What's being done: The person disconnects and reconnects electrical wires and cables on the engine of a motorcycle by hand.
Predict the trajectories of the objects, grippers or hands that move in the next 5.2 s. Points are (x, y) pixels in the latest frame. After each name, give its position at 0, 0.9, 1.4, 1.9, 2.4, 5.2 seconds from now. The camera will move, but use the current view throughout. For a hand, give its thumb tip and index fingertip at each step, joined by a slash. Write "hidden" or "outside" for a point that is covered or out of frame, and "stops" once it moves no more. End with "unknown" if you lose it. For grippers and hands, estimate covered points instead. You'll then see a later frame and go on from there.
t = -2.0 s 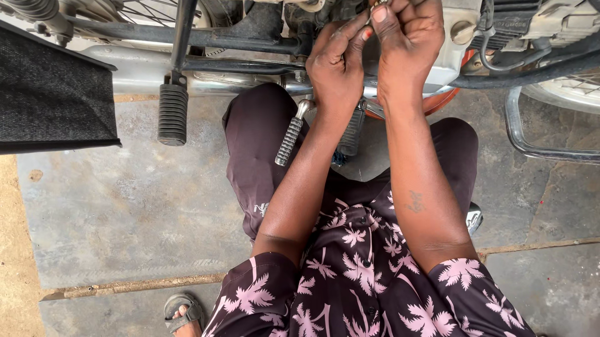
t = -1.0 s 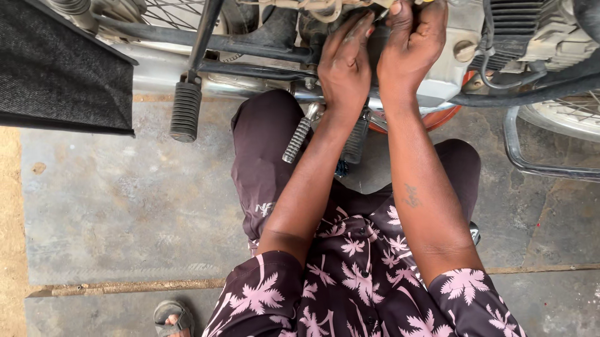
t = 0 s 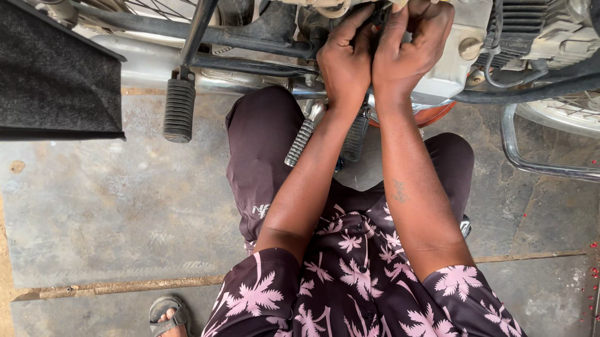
black electrical cable with connector: (380, 14) (377, 12) (375, 11) (366, 17) (364, 24) (361, 18)
left hand: (366, 28)/(367, 4) (361, 22)/(362, 11) (356, 36)/(361, 3) (350, 41)/(350, 10) (355, 36)/(350, 17) (356, 35)/(350, 12)
right hand: (404, 2)/(415, 15) (403, 2)/(411, 22) (399, 7)/(407, 25) (379, 7)/(388, 27) (393, 10)/(396, 30) unknown

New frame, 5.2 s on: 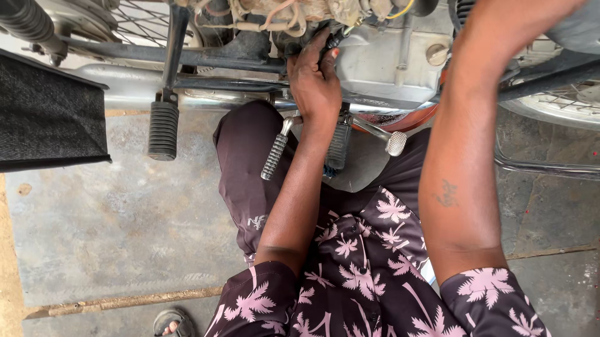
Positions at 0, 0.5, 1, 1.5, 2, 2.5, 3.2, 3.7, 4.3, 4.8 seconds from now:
black electrical cable with connector: (337, 36) (336, 37) (338, 34) (339, 37) (337, 35) (341, 32) (349, 23) (348, 19) (346, 34) hidden
left hand: (334, 52)/(326, 32) (333, 52)/(326, 39) (335, 48)/(328, 42) (331, 48)/(327, 41) (331, 48)/(327, 36) (328, 47)/(329, 30) (335, 57)/(334, 28) (344, 47)/(325, 17) (337, 47)/(327, 27) (319, 49)/(311, 30)

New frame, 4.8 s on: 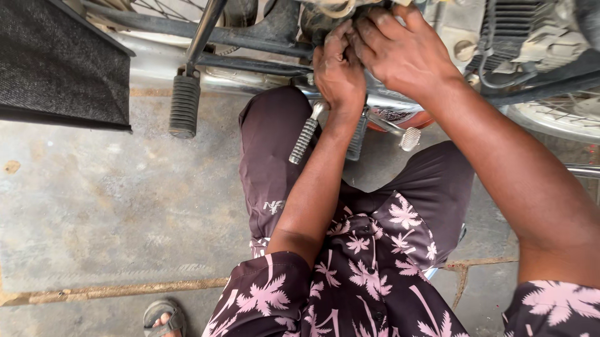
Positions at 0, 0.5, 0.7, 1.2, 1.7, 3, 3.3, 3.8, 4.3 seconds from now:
black electrical cable with connector: hidden hidden hidden (346, 47) (348, 46) (342, 33) stops
left hand: (349, 41)/(345, 21) (347, 48)/(340, 19) (347, 50)/(336, 20) (354, 61)/(328, 37) (344, 56)/(332, 35) (346, 36)/(331, 28) (344, 39)/(323, 27) (347, 38)/(324, 24) (347, 42)/(330, 30)
right hand: (375, 51)/(360, 28) (364, 45)/(363, 36) (360, 51)/(362, 35) (370, 43)/(364, 37) (370, 40)/(363, 34) (367, 44)/(357, 29) (370, 42)/(362, 37) (370, 47)/(362, 39) (378, 42)/(373, 35)

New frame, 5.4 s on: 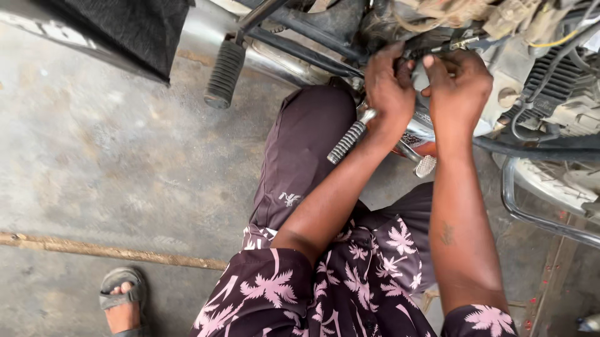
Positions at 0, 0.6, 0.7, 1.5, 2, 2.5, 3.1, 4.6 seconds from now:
black electrical cable with connector: (433, 50) (430, 57) (435, 57) (440, 64) (437, 56) (436, 59) (439, 62) (416, 72)
left hand: (404, 61)/(399, 44) (402, 58)/(393, 44) (405, 65)/(411, 52) (419, 73)/(433, 54) (408, 67)/(421, 56) (419, 66)/(425, 53) (429, 68)/(431, 59) (416, 76)/(412, 70)
right hand: (430, 61)/(438, 61) (420, 58)/(420, 70) (436, 68)/(432, 66) (463, 52)/(458, 71) (467, 44)/(465, 60) (465, 45)/(466, 54) (460, 59)/(461, 60) outside

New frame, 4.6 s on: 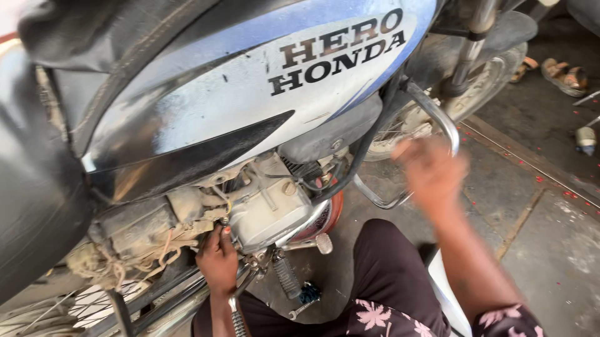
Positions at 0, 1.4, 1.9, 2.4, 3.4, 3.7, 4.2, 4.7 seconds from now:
black electrical cable with connector: (225, 225) (225, 221) (220, 215) (223, 214) (231, 216) (233, 217) (233, 217) (218, 214)
left hand: (226, 229)/(224, 225) (228, 225)/(221, 222) (223, 222)/(226, 222) (226, 217)/(224, 214) (230, 219)/(234, 216) (234, 218)/(234, 212) (235, 222)/(230, 216) (218, 218)/(210, 211)
right hand: (409, 154)/(410, 152) (438, 24)/(436, 18) (271, 164)/(265, 152) (252, 148)/(264, 154) (239, 159)/(264, 126) (242, 165)/(243, 145) (257, 212)/(253, 202) (254, 209)/(251, 202)

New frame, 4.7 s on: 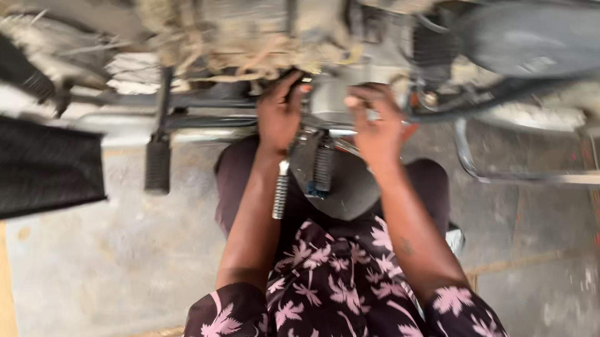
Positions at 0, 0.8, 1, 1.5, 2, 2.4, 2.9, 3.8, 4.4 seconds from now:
black electrical cable with connector: (305, 80) (308, 76) (311, 73) (315, 75) (311, 75) (313, 78) (316, 78) stops
left hand: (303, 84)/(299, 71) (302, 88)/(298, 76) (307, 89)/(300, 74) (305, 81)/(304, 73) (307, 80)/(307, 72) (308, 86)/(308, 77) (318, 89)/(307, 72) (307, 82)/(308, 71) (311, 80)/(308, 71)
right hand: (351, 100)/(353, 91) (330, 61)/(329, 60) (333, 58)/(334, 68) (342, 68)/(338, 73) (348, 113)/(343, 114) (337, 117)/(330, 115) (356, 92)/(349, 85) (334, 69)/(337, 54) (336, 105)/(334, 79)

